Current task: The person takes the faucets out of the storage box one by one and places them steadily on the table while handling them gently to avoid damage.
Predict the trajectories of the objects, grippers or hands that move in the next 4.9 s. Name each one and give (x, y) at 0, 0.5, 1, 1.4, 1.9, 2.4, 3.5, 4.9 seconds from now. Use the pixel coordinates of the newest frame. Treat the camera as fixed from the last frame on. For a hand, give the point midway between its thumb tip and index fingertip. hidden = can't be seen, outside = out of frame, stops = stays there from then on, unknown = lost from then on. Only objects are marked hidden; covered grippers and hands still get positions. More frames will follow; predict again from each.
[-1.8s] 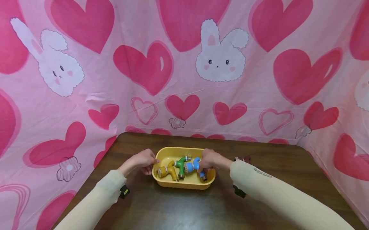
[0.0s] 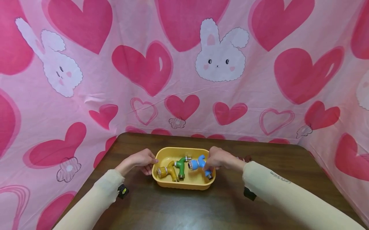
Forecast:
blue faucet: (201, 164) (203, 163) (204, 163) (205, 163) (207, 164) (209, 164) (214, 164) (221, 164)
right hand: (206, 171) (208, 170) (209, 171) (211, 170) (212, 171) (215, 172) (219, 172) (226, 173)

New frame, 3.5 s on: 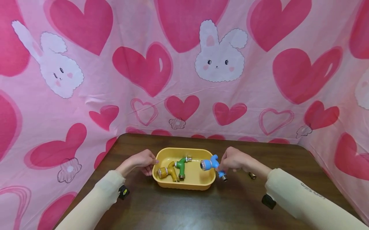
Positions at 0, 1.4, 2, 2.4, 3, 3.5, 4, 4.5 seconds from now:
blue faucet: (214, 164) (221, 164) (224, 164) (226, 164) (229, 164) (233, 166) (236, 169) (239, 171)
right hand: (219, 172) (226, 173) (229, 173) (232, 173) (236, 174) (240, 177) (243, 180) (246, 182)

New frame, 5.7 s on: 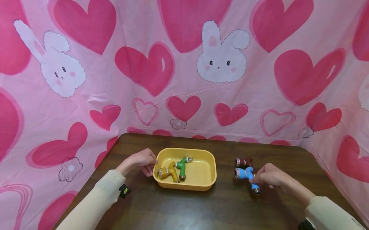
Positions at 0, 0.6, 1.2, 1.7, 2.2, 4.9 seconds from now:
blue faucet: (248, 174) (254, 175) (260, 175) (264, 175) (267, 174) (276, 177)
right hand: (255, 186) (261, 186) (266, 185) (270, 185) (273, 184) (285, 188)

